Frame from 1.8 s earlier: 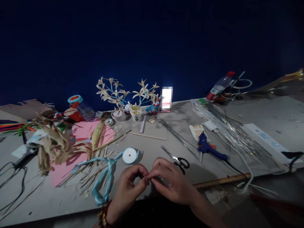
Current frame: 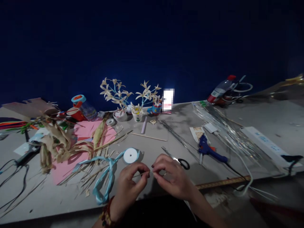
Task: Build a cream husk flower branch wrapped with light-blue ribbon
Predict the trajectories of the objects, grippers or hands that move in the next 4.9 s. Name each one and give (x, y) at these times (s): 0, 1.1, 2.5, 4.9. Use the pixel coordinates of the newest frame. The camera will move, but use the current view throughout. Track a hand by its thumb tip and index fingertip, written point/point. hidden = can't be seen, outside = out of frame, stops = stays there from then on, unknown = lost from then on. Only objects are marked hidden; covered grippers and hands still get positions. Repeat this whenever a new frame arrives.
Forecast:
thin cream husk strip: (152, 172) (155, 161) (162, 175) (165, 177)
left hand: (145, 172)/(147, 175) (145, 154)/(145, 158) (149, 169)/(151, 172) (155, 171)/(153, 171)
right hand: (157, 173)/(154, 174) (174, 91)/(174, 89) (166, 143)/(165, 144) unknown

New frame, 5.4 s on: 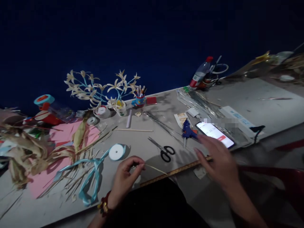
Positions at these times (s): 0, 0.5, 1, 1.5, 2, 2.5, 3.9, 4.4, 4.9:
thin cream husk strip: (154, 168) (145, 165) (137, 165) (129, 165) (129, 164) (133, 162) (134, 157) (131, 157) (131, 159)
left hand: (142, 163)/(143, 166) (142, 165)/(144, 166) (135, 166)/(137, 166) (127, 168)/(128, 169) (127, 166)/(128, 165) (131, 163)/(132, 166) (129, 159)/(131, 159) stops
right hand: (204, 147)/(205, 134) (148, 172)/(145, 166) (141, 165)/(139, 168) (133, 166)/(132, 170) (135, 164)/(133, 167) (138, 162)/(137, 167) (138, 157)/(138, 160) (134, 158)/(133, 160) (135, 159)/(133, 162)

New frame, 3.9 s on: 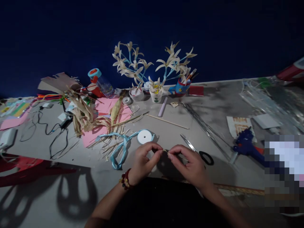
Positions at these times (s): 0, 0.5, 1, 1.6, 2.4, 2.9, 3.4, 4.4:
right hand: (171, 153)/(171, 157) (166, 153)/(164, 154) (168, 155)/(165, 157) (172, 147)/(172, 142) (173, 154)/(165, 151) (173, 154)/(165, 150) (173, 153)/(165, 151) (170, 153)/(166, 155)

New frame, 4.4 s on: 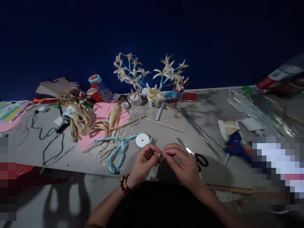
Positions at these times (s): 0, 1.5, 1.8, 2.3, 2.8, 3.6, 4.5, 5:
thin cream husk strip: (162, 155) (164, 158) (167, 157) (167, 158) (168, 157) (169, 155) (173, 151) (175, 157)
left hand: (162, 154)/(159, 155) (160, 159)/(165, 153) (166, 161)/(168, 158) (163, 156)/(165, 158) (164, 157)/(167, 158) (160, 155)/(164, 155) (159, 156)/(160, 160) (161, 156)/(161, 161)
right hand: (167, 154)/(163, 156) (176, 147)/(175, 149) (175, 148)/(174, 150) (178, 150)/(178, 151) (179, 150)/(177, 151) (166, 156)/(166, 152) (165, 157)/(164, 157) (168, 157)/(164, 157)

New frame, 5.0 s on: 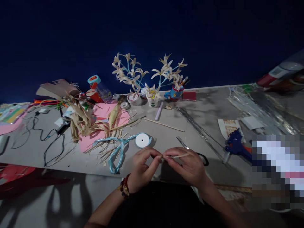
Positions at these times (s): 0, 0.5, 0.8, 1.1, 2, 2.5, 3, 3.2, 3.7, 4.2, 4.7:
thin cream husk strip: (174, 156) (173, 155) (171, 153) (171, 152) (164, 153) (163, 150) (161, 157) (162, 155) (166, 153) (166, 154) (162, 157)
left hand: (160, 156)/(161, 161) (158, 157)/(160, 162) (158, 156)/(158, 162) (159, 155)/(159, 162) (164, 150)/(163, 152) (162, 148)/(162, 148) (162, 147)/(162, 148) (164, 148)/(164, 150) (165, 153)/(166, 151) (164, 154)/(166, 157) (161, 153)/(162, 157)
right hand: (167, 157)/(164, 157) (167, 156)/(162, 158) (167, 155)/(163, 156) (171, 153)/(167, 156) (171, 159)/(164, 158) (170, 157)/(162, 154) (170, 159)/(162, 156) (171, 153)/(167, 148) (171, 153)/(167, 152) (170, 153)/(167, 154) (187, 137)/(183, 137)

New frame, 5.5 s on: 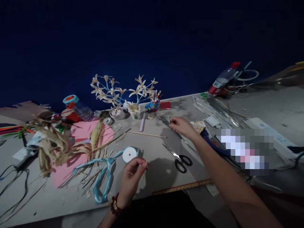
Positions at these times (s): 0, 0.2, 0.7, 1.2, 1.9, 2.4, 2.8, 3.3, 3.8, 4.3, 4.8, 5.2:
thin metal wire: hidden hidden hidden hidden hidden hidden hidden hidden hidden (178, 126) (172, 112) (178, 98)
right hand: (171, 125)/(170, 126) (172, 126)/(172, 128) (178, 127)/(175, 128) (176, 128)/(174, 129) (165, 123)/(164, 120) (166, 124)/(166, 122) (166, 123)/(166, 120) (166, 125)/(167, 124) (170, 126)/(170, 125) (171, 122)/(171, 120) (162, 112)/(162, 109) (174, 93)/(176, 95)

